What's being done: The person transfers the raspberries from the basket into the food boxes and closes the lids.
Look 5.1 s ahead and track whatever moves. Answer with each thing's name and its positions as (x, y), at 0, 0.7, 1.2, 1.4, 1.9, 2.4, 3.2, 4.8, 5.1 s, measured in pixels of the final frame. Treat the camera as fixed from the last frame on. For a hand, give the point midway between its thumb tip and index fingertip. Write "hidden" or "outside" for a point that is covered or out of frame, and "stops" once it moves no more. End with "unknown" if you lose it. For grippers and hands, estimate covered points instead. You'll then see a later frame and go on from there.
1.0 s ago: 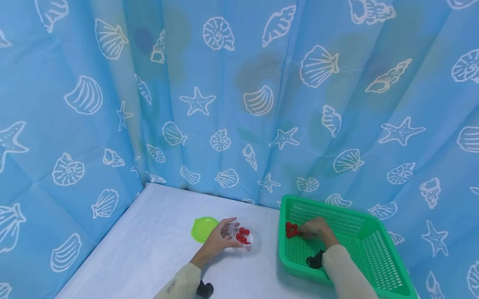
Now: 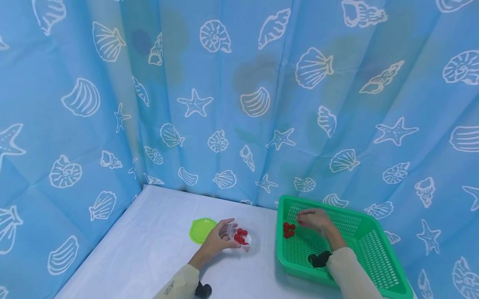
red raspberry: (300, 222) (279, 200) (253, 214) (248, 224) (241, 231) (240, 232) hidden hidden hidden
right hand: (299, 213) (279, 198) (254, 212) (248, 220) (244, 227) (243, 228) (289, 189) (295, 222) unknown

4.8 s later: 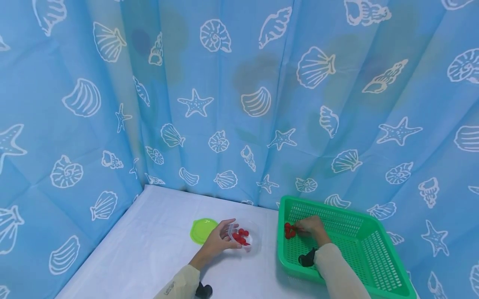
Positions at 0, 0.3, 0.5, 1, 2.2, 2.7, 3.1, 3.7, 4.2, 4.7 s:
red raspberry: (293, 228) (293, 226) (293, 225) (293, 225) (292, 211) (270, 200) (249, 215) (242, 230) (242, 232) (250, 239)

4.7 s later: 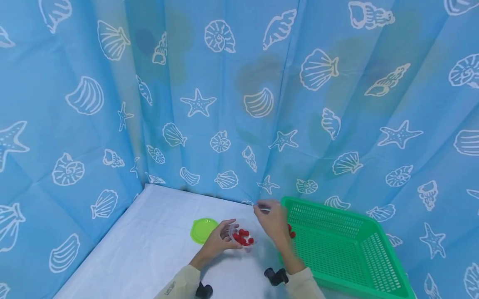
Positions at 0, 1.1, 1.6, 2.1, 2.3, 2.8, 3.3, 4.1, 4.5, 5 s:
red raspberry: (289, 227) (289, 227) (287, 227) (288, 227) (289, 225) (285, 197) (261, 199) (240, 233) stops
right hand: (258, 202) (293, 221) (292, 223) (291, 222) (293, 220) (287, 194) (263, 197) (243, 228) stops

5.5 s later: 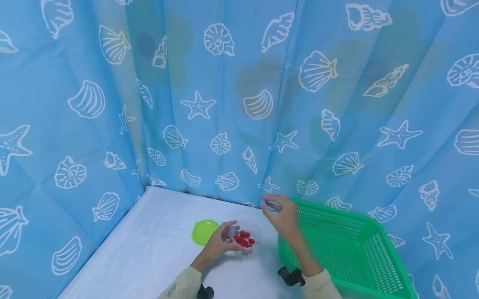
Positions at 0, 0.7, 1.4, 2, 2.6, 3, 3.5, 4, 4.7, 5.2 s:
red raspberry: (293, 236) (293, 236) (294, 237) (296, 230) (285, 207) (262, 202) (243, 217) (239, 228) (239, 232) hidden
right hand: (264, 201) (300, 222) (296, 229) (296, 223) (287, 203) (266, 200) (247, 213) (244, 224) (243, 226) (264, 201)

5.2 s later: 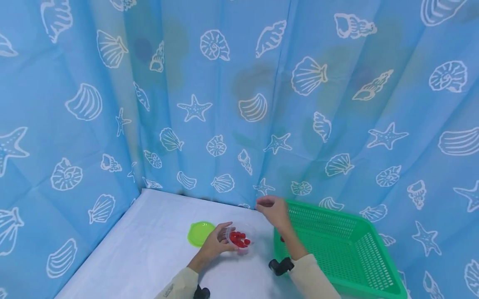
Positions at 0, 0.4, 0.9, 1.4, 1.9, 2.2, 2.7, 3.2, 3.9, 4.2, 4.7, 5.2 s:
red raspberry: (283, 233) (283, 233) (283, 233) (284, 233) (286, 222) (283, 206) (265, 201) (243, 214) (238, 229) (239, 231) (237, 234) hidden
right hand: (259, 202) (286, 211) (291, 227) (286, 228) (288, 215) (285, 199) (266, 199) (247, 211) (242, 224) (242, 227) (242, 226) (264, 189)

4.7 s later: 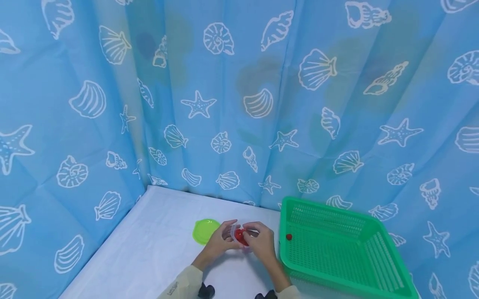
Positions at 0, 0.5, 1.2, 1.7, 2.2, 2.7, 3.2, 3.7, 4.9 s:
red raspberry: (289, 237) (289, 237) (289, 237) (288, 237) (289, 236) (290, 208) (267, 199) (250, 213) (242, 231)
right hand: (247, 224) (269, 187) (298, 221) (291, 231) (291, 229) (290, 204) (269, 197) (252, 210) (246, 226)

